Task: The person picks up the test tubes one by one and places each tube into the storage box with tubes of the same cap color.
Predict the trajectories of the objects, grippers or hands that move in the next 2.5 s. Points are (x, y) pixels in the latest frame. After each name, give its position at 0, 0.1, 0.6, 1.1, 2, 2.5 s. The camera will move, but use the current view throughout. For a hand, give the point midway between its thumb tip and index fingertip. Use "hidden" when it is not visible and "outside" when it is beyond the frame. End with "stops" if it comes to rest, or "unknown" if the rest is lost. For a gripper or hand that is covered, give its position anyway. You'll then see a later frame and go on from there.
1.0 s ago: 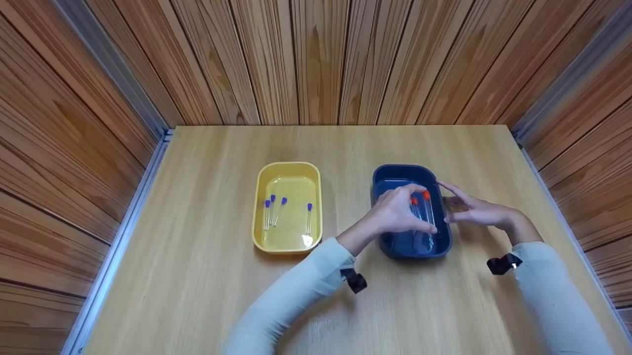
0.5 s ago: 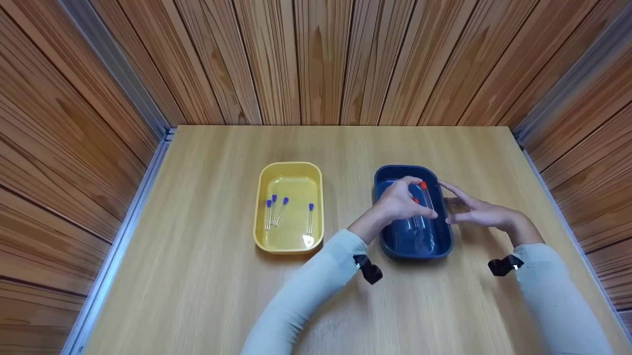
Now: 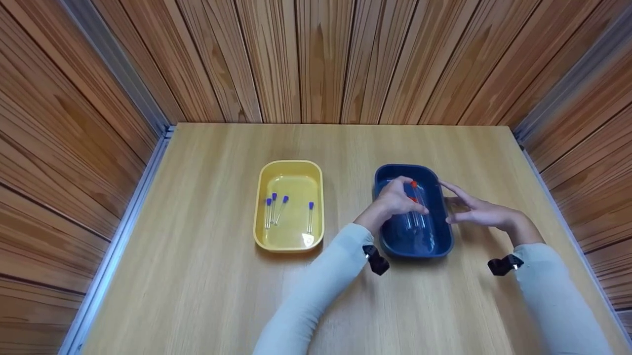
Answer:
clear test tube with orange cap: (419, 195) (418, 197) (416, 199) (411, 204) (412, 210) (412, 211)
left hand: (424, 196) (424, 197) (423, 199) (421, 207) stops

